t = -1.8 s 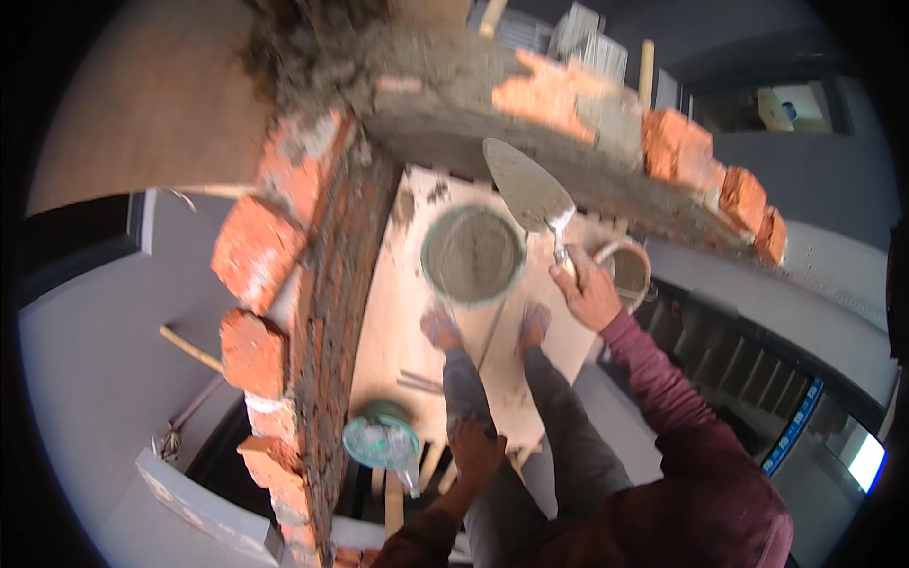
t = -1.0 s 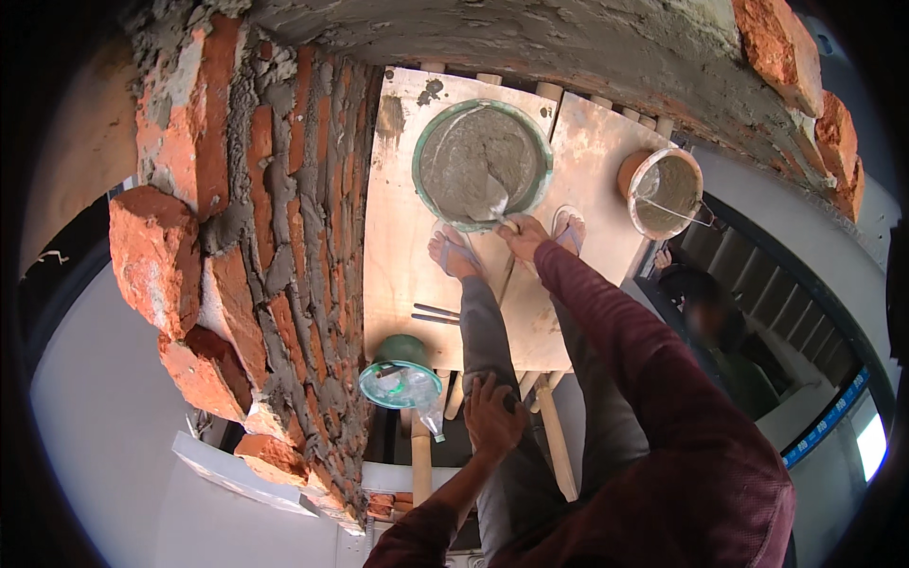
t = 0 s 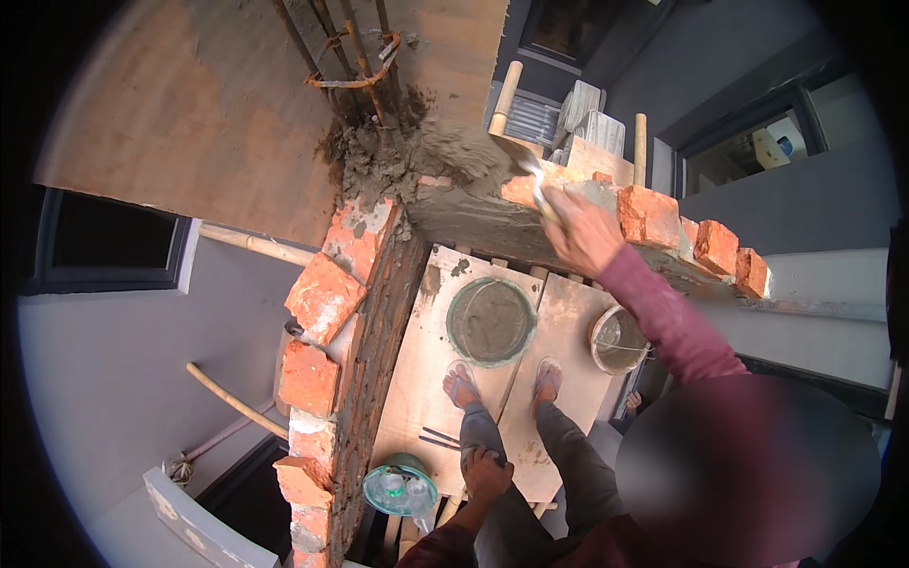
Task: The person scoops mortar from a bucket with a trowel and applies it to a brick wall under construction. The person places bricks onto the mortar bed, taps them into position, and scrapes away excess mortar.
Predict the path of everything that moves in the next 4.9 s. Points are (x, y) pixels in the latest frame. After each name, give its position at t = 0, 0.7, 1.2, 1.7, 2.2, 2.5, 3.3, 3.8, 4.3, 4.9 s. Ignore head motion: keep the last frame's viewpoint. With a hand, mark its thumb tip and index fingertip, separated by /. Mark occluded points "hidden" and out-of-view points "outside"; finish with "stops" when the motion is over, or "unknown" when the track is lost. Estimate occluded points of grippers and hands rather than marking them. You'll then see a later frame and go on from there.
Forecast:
steel trowel with wooden handle: (523, 160) (458, 201) (545, 248) (506, 316) (495, 334) (526, 344) (567, 219) (577, 274) (506, 336) (510, 345)
left hand: (508, 466)/(495, 453) (500, 471)/(489, 460) (500, 478)/(491, 466) (508, 491)/(500, 480) (509, 492)/(501, 480) (507, 485)/(499, 472) (508, 472)/(498, 462) (509, 475)/(500, 465) (510, 488)/(502, 478) (502, 483)/(495, 473)
right hand: (554, 225)/(552, 197) (480, 261)/(489, 248) (570, 306)/(577, 292) (529, 342)/(528, 336) (514, 366)/(513, 356) (559, 378)/(553, 366) (587, 285)/(593, 264) (594, 331)/(600, 318) (516, 359)/(518, 352) (544, 382)/(540, 370)

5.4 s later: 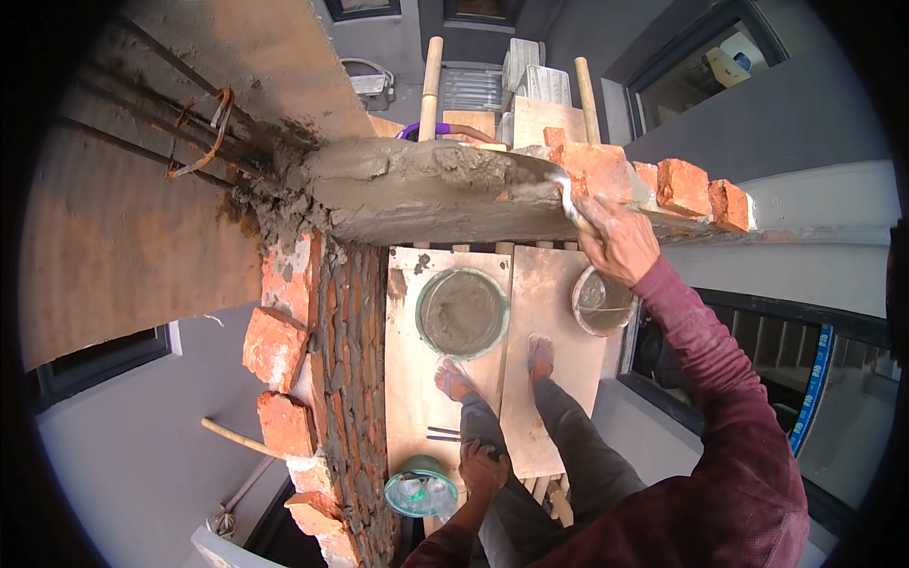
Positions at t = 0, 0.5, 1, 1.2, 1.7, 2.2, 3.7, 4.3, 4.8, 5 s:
steel trowel with wooden handle: (537, 176) (531, 187) (511, 302) (497, 337) (516, 308) (441, 356) (609, 332) (622, 358) (613, 379) (580, 385)
left hand: (503, 458)/(493, 447) (481, 459)/(463, 444) (486, 515)/(454, 501) (534, 515)/(509, 498) (563, 527)/(556, 521) (571, 539)/(568, 536) outside outside outside outside
right hand: (587, 235)/(580, 206) (559, 252)/(562, 241) (553, 346)/(552, 331) (515, 388)/(515, 372) (564, 326)/(558, 314) (500, 357)/(494, 347) (641, 353)/(643, 337) (657, 382)/(654, 366) (633, 422)/(635, 406) (596, 433)/(599, 416)

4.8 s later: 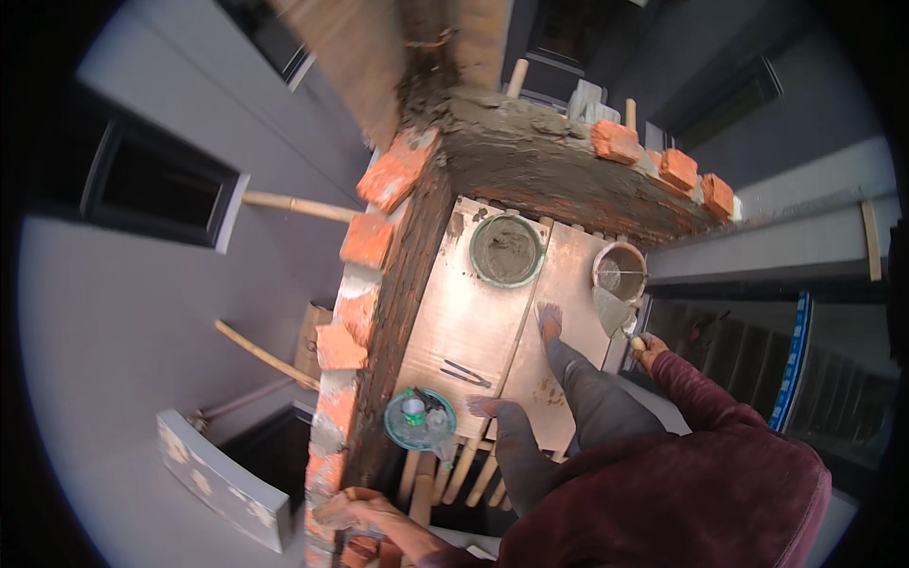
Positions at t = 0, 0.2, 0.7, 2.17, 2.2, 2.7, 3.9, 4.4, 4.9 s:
steel trowel with wooden handle: (614, 312) (587, 305) (619, 230) (624, 296) (624, 296) (610, 296) (572, 207) (509, 77) (476, 79)
large purplish-grey brick: (345, 511) (367, 465) (588, 298) (472, 114) stops
left hand: (349, 495)/(345, 498) (378, 469)/(371, 460) (619, 340)/(574, 287) (457, 122)/(482, 86) (457, 122)/(482, 86) (458, 121)/(484, 84) (463, 126)/(476, 97) (461, 124)/(465, 103) (459, 120)/(464, 102)
right hand: (629, 355)/(631, 344) (596, 347)/(600, 340) (619, 271)/(597, 269) (620, 339)/(624, 342) (619, 339)/(623, 342) (609, 340)/(612, 341) (592, 266)/(593, 256) (549, 120)/(546, 97) (521, 117)/(515, 96)

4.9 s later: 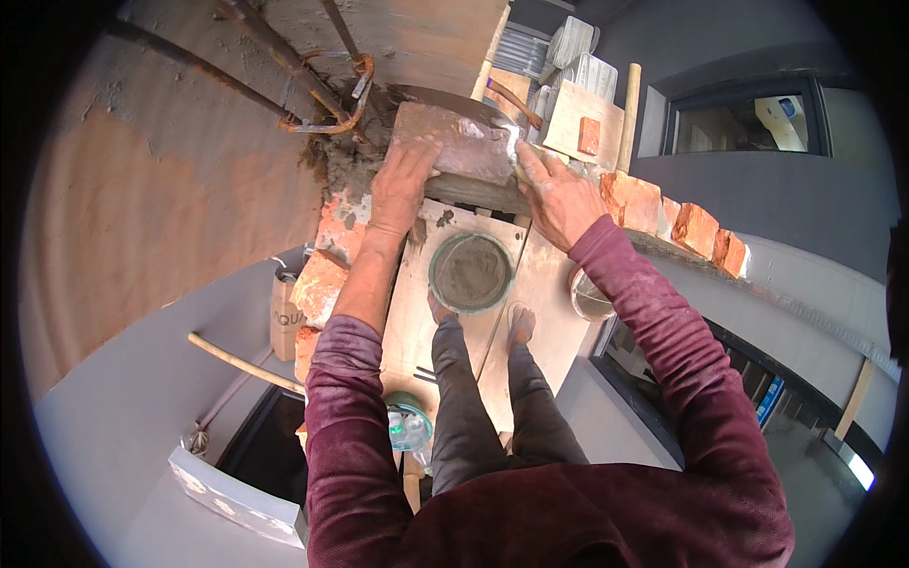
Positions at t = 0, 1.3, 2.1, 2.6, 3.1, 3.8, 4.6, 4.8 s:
steel trowel with wooden handle: (462, 108) (595, 222) (610, 336) (556, 320) (479, 247) (484, 278) (506, 299) (542, 298)
orange half brick: (632, 202) (632, 202) (477, 342) (330, 492) (325, 479) (338, 481) stops
left hand: (433, 169)/(440, 143) (492, 184)/(496, 157) (501, 357)/(445, 319) (343, 483)/(320, 481) (346, 481)/(299, 481) (453, 484)/(421, 473) (487, 434)/(472, 421) (488, 425)/(472, 412)
right hand: (529, 189)/(524, 149) (594, 323)/(606, 296) (616, 375)/(618, 375) (582, 353)/(580, 340) (507, 266)/(501, 250) (498, 305)/(497, 293) (544, 337)/(535, 322) (591, 340)/(580, 321)

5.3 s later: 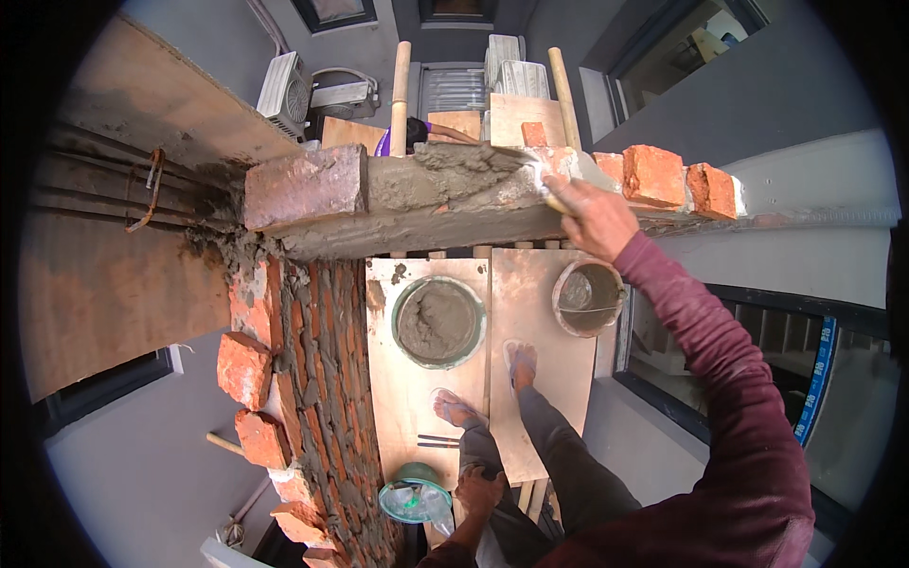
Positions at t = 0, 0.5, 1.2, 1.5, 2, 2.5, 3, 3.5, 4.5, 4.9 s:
steel trowel with wooden handle: (508, 163) (523, 185) (529, 227) (464, 307) (456, 326) (455, 333) (535, 276) (567, 176) (579, 218) (545, 207)
left hand: (502, 476)/(481, 468) (501, 473)/(481, 469) (498, 480)/(480, 476) (502, 490)/(485, 486) (499, 498)/(483, 491) (488, 501)/(474, 490) (495, 483)/(480, 475) (500, 482)/(485, 479) (478, 476)/(466, 472) (487, 472)/(471, 468)
right hand: (575, 218)/(552, 181) (571, 261)/(564, 245) (567, 286)/(572, 261) (499, 329)/(500, 315) (466, 352)/(470, 341) (487, 362)/(482, 348) (615, 323)/(598, 294) (616, 236)/(612, 203) (597, 306)/(595, 291) (597, 281)/(601, 261)

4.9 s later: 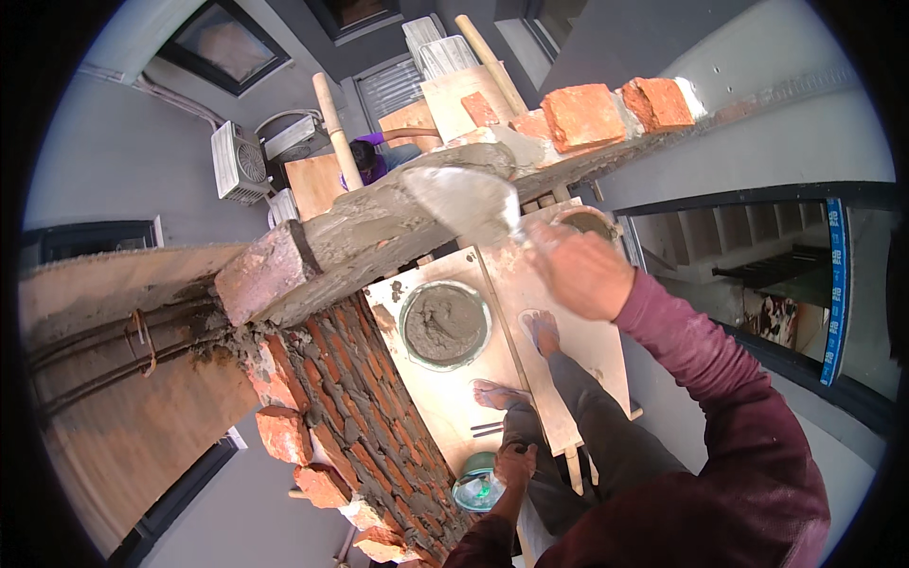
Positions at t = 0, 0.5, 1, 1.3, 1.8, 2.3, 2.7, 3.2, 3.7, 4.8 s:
steel trowel with wooden handle: (469, 203) (525, 252) (480, 328) (461, 332) (475, 333) (561, 144) (546, 161) (514, 173) (556, 160) (462, 321)
left hand: (534, 448)/(520, 448) (542, 458)/(530, 457) (551, 470)/(539, 466) (543, 473)/(532, 468) (540, 471)/(527, 464) (537, 474)/(523, 468) (537, 484)/(525, 480) (536, 497)/(526, 492) (552, 527)/(545, 521) (629, 485)/(627, 480)
right hand: (547, 258)/(549, 232) (586, 316)/(587, 295) (491, 333)/(497, 327) (470, 344)/(479, 345) (529, 355)/(524, 336) (632, 198)/(618, 167) (607, 226)/(601, 196) (578, 211)/(577, 202) (604, 176)/(590, 153) (513, 313)/(497, 296)

